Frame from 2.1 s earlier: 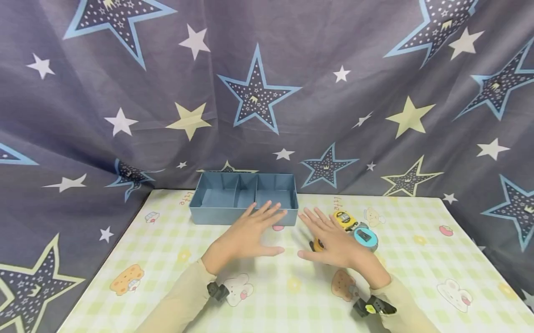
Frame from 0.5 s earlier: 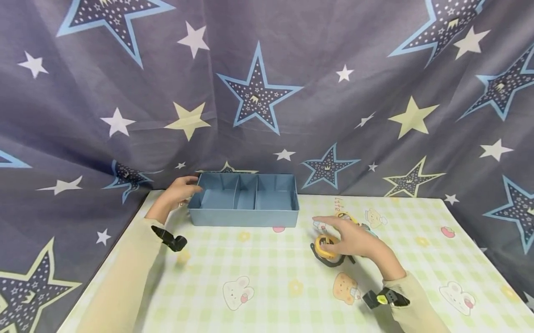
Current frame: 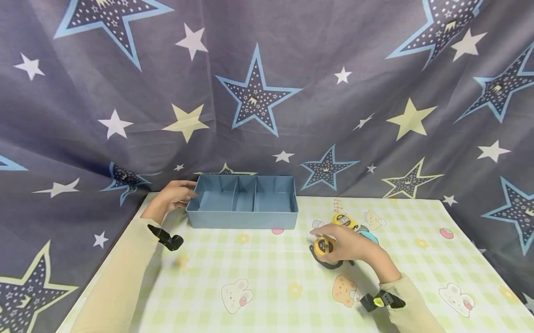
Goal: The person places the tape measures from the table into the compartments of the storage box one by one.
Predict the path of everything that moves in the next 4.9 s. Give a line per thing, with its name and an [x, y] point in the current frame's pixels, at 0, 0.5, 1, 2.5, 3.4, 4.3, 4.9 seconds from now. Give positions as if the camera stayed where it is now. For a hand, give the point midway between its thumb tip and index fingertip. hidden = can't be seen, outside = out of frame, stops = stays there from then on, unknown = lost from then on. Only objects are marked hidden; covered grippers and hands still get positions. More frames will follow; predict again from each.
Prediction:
blue storage box with three compartments: [243, 202] [244, 203] [250, 205] [266, 207] stops
small orange-yellow tape measure: [325, 247] [324, 247] [324, 246] [326, 243] [324, 244] [325, 244] [328, 227]
left hand: [192, 190] [191, 190] [197, 192] [213, 191] stops
right hand: [310, 244] [309, 248] [312, 248] [315, 246] [314, 248] [314, 246] [318, 229]

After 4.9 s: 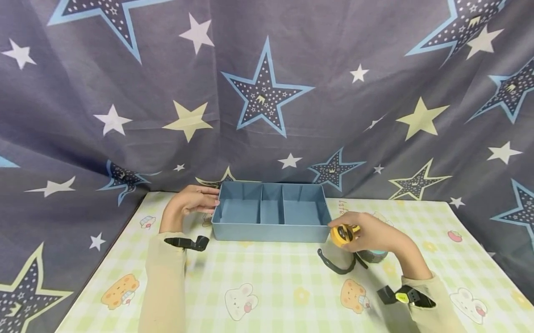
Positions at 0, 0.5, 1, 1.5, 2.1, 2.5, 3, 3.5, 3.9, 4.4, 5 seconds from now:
small orange-yellow tape measure: [343, 234] [339, 207] [331, 191] [334, 175] [328, 172] [322, 177] [320, 183] [317, 186] [315, 186] [313, 189] [312, 192]
right hand: [329, 235] [325, 209] [319, 191] [324, 174] [318, 172] [312, 177] [310, 183] [305, 186] [303, 187] [302, 189] [300, 194]

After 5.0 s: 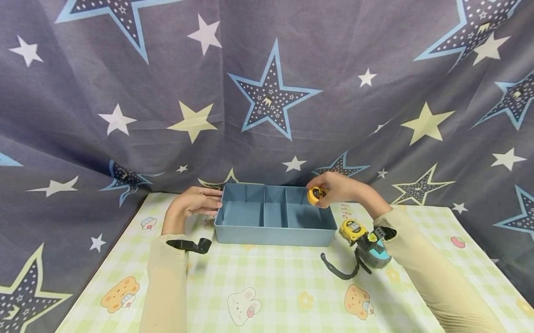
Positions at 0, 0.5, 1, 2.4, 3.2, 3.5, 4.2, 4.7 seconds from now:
small orange-yellow tape measure: [316, 195] [314, 196] [310, 199] [307, 202] [306, 204] [306, 205] [303, 210] [302, 211]
right hand: [304, 197] [302, 197] [298, 199] [294, 203] [294, 204] [295, 204] [292, 209] [292, 211]

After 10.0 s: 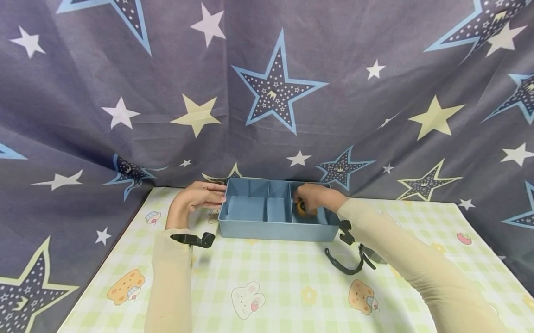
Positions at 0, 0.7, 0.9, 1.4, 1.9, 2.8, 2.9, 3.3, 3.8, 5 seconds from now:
right hand: [296, 206] [290, 190] [295, 187] [314, 186] [331, 193] [338, 215] [338, 217] [340, 222] [342, 227] [342, 229]

